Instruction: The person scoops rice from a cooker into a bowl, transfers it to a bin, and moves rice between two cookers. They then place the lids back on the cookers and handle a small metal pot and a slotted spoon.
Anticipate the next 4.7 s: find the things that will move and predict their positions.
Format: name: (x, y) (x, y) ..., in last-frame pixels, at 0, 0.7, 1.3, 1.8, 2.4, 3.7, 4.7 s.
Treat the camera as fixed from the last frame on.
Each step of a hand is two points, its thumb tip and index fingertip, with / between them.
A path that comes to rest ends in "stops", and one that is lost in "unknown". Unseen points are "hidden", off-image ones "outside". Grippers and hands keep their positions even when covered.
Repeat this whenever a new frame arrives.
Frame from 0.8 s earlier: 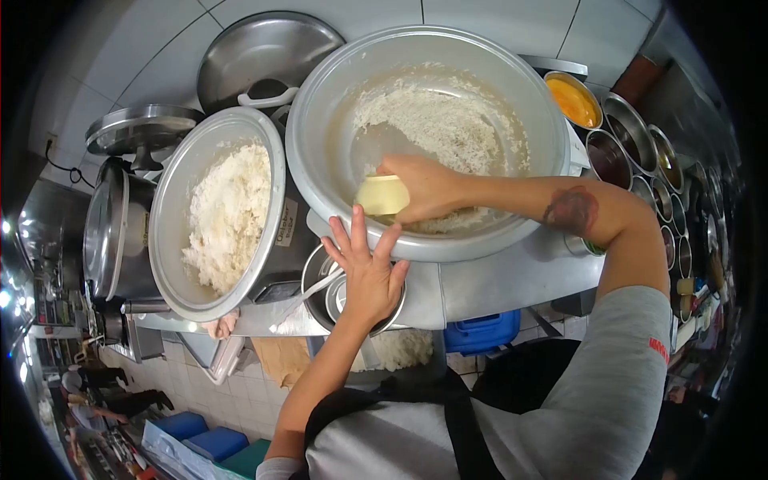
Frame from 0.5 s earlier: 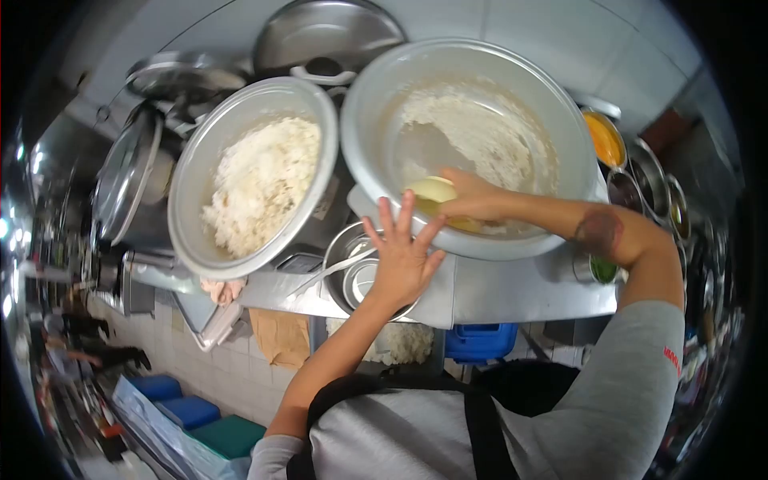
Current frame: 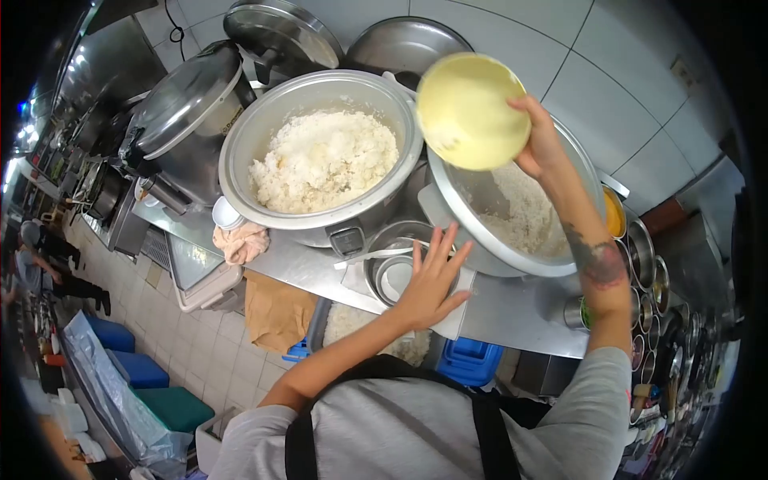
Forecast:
yellow plastic bowl: (473, 112) (353, 99) (320, 108) (478, 348) (386, 346) stops
small steel pot: (402, 264) (402, 264) (400, 269) (411, 269) (405, 289) (515, 132) (534, 224)
white slotted spoon: (372, 256) (372, 256) (374, 257) (387, 254) (379, 270) (574, 116) (565, 171)
off-white plastic ladle: hidden (408, 294) (408, 296) (407, 298) (394, 319) (559, 143) (573, 241)
left hand: (465, 290)/(468, 244) (373, 295)/(372, 292) (390, 294)/(403, 292) (387, 295)/(399, 291) (368, 312)/(379, 307) (492, 62)/(474, 79) (407, 167)/(413, 195)
right hand: (506, 99)/(484, 93) (332, 123)/(370, 94) (300, 135)/(338, 81) (498, 364)/(507, 340) (414, 351)/(464, 310) (547, 131)/(554, 137) (535, 222)/(551, 197)

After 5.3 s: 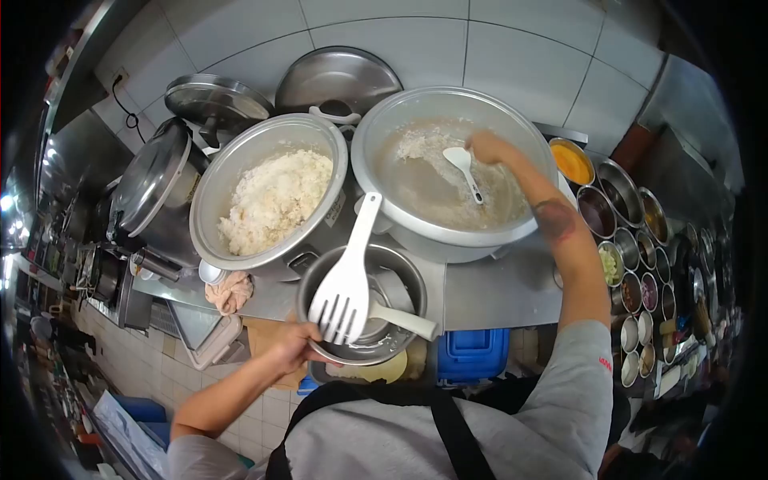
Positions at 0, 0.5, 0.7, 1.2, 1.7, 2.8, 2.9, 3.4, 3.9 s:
small steel pot: (362, 304) (381, 281) stops
white slotted spoon: (347, 278) (364, 275) (355, 269) (346, 277) (365, 281) (313, 295) stops
small white rice paddle: (462, 168) (462, 162) (454, 147) (361, 272) hidden hidden hidden (382, 263) (382, 263)
off-white plastic ladle: (400, 318) (415, 288) (407, 276) hidden hidden (370, 283) stops
left hand: (319, 337)/(324, 311) (363, 318)/(345, 283) (362, 313)/(343, 287) (325, 331)/(321, 311) (319, 349)/(322, 333) (312, 361)/(319, 347) (314, 359)/(321, 344) (294, 365)/(295, 351) (278, 382)/(278, 371)
right hand: (473, 154)/(470, 152) (474, 183)/(477, 181) (476, 153)/(481, 155) (384, 288)/(376, 273) (356, 251)/(361, 251) (360, 250)/(362, 248) (366, 257)/(367, 255) (319, 97)/(322, 97) (313, 109)/(331, 111)

